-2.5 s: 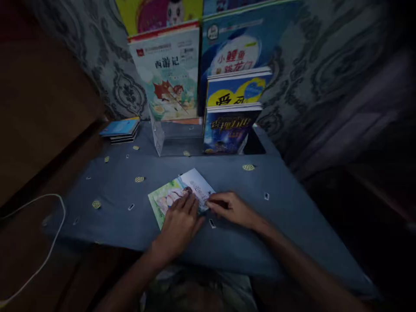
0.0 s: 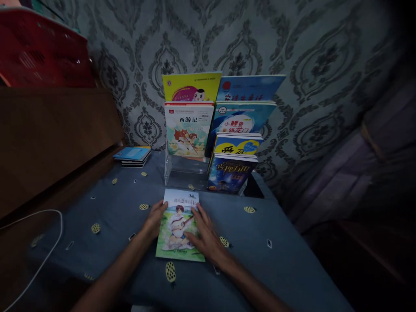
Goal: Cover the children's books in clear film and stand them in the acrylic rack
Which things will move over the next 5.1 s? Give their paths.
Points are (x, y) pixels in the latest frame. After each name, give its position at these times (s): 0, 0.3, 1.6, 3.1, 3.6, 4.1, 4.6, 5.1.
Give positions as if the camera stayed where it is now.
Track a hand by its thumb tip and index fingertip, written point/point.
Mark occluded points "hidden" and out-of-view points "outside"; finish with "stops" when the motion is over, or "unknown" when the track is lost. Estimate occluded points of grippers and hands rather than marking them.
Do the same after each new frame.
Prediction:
book with guitar-playing boy on cover: (181, 223) (177, 213) (185, 145) (186, 152) stops
right hand: (187, 231)/(191, 207) (192, 208)/(188, 199) (201, 145)/(199, 143) (193, 155)/(203, 143) (193, 156)/(202, 143) (192, 158)/(199, 146) stops

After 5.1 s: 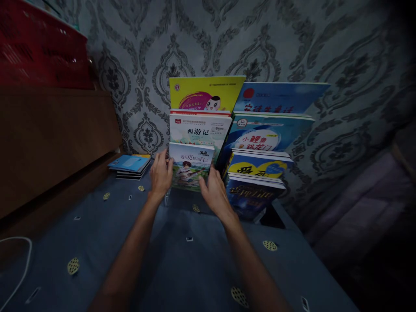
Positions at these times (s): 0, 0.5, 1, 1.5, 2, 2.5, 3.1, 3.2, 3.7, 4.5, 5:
book with guitar-playing boy on cover: (190, 169) (190, 172) (192, 179) (189, 177) stops
blue-backed book with girl on cover: (129, 163) (129, 163) (129, 163) (129, 163) (130, 162) (130, 164) (129, 173) (128, 175) (125, 180) (126, 225) (137, 255)
left hand: (171, 158)/(170, 149) (167, 152)/(166, 145) (168, 150)/(169, 146) (149, 155)/(155, 155) (142, 168)/(139, 166) (136, 174)/(133, 172) (122, 191)/(129, 184) (120, 194)/(127, 185) (123, 195)/(126, 186) (110, 253)/(127, 235) (115, 298)/(129, 281)
right hand: (200, 176)/(206, 162) (205, 172)/(211, 156) (208, 172)/(213, 152) (222, 167)/(227, 146) (228, 169)/(221, 156) (219, 171)/(212, 159) (221, 170)/(211, 161) (220, 171)/(210, 162) (216, 176)/(205, 167) (144, 226)/(135, 222) (104, 279)/(104, 263)

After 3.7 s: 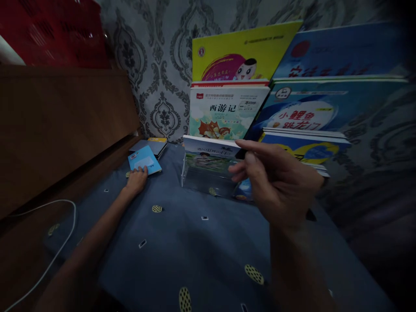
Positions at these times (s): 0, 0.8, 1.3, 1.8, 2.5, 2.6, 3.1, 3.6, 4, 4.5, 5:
blue-backed book with girl on cover: (144, 161) (147, 201) (156, 227) (164, 235) (217, 258) (223, 259) (232, 253) (236, 256) (235, 255) (238, 259) (239, 259)
left hand: (143, 175)/(146, 167) (135, 221)/(148, 209) (141, 255)/(151, 245) (143, 267)/(164, 248) (184, 279)/(211, 266) (187, 272)/(216, 263) (186, 229)/(205, 222) (244, 245)/(245, 227) (258, 279)/(260, 257) (259, 272)/(254, 265) (255, 268)/(254, 266)
right hand: (246, 154)/(233, 143) (164, 201)/(156, 197) (132, 240)/(130, 228) (163, 217)/(161, 203) (231, 238)/(226, 220) (243, 242)/(237, 225) (266, 248)/(251, 239) (267, 246)/(254, 241) (267, 243)/(254, 235) (270, 244)/(256, 238) (272, 246)/(257, 243)

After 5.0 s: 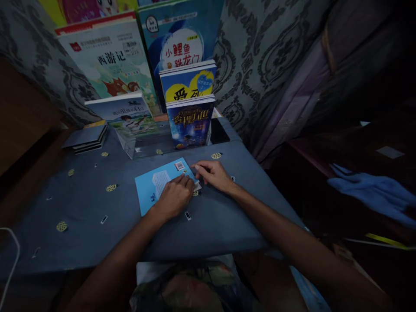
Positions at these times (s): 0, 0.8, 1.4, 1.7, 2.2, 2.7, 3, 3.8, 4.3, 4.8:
blue-backed book with girl on cover: (167, 185) (165, 184) (168, 189) (173, 181) (174, 177) (173, 175) stops
left hand: (191, 187)/(192, 187) (193, 189)/(191, 184) (157, 179)/(156, 175) (158, 177)/(158, 171) (154, 169)/(158, 159) (155, 164)/(158, 157) (177, 177)/(181, 171) (192, 194)/(192, 185) (192, 193)/(192, 184) (188, 198)/(190, 184)
right hand: (193, 167)/(189, 171) (188, 176)/(185, 179) (192, 169)/(189, 170) (184, 168)/(179, 163) (179, 167)/(177, 159) (179, 161)/(175, 155) (179, 161)/(176, 154) (196, 173)/(185, 171) (197, 184)/(188, 183) (194, 188)/(185, 185)

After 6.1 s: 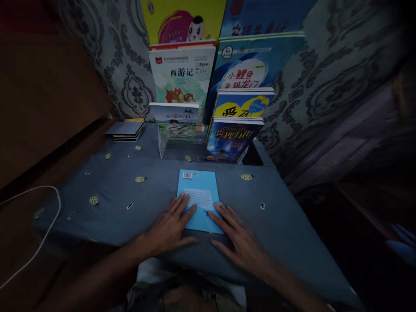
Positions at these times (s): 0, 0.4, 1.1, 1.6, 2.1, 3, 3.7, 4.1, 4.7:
blue-backed book with girl on cover: (199, 198) (199, 217) (201, 231) (205, 181) (194, 189) (182, 191) (181, 189) (183, 188) (181, 192)
left hand: (195, 240)/(197, 205) (189, 266)/(196, 228) (185, 275)/(191, 239) (177, 172)/(183, 177) (183, 173)/(179, 166) (211, 195)/(209, 181) (209, 192)/(208, 185) (208, 191)/(210, 186) (198, 180)/(199, 174)
right hand: (214, 238)/(208, 212) (217, 267)/(210, 236) (231, 270)/(218, 248) (218, 190)/(211, 187) (208, 189)/(203, 194) (224, 169)/(218, 172) (224, 173)/(216, 173) (226, 173)/(216, 173) (217, 179)/(212, 186)

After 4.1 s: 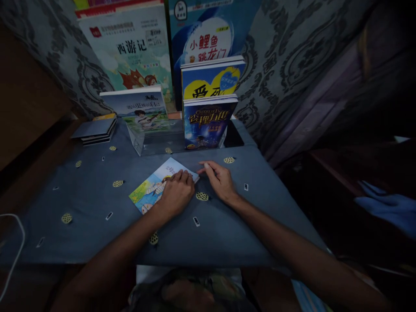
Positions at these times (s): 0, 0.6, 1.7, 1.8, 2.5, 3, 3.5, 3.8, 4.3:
blue-backed book with girl on cover: (163, 186) (163, 190) (162, 189) (162, 189) (152, 185) (147, 180) stops
left hand: (191, 183)/(192, 177) (179, 174)/(180, 167) (182, 216)/(187, 197) (171, 230)/(177, 204) (158, 211)/(162, 196) (155, 205)/(159, 190) stops
right hand: (204, 163)/(196, 164) (197, 170)/(194, 178) (194, 178)/(193, 182) (194, 180)/(193, 183) (168, 174)/(164, 166) (165, 171)/(160, 164) (166, 201)/(156, 200) (167, 196)/(158, 195) (166, 194)/(159, 192)

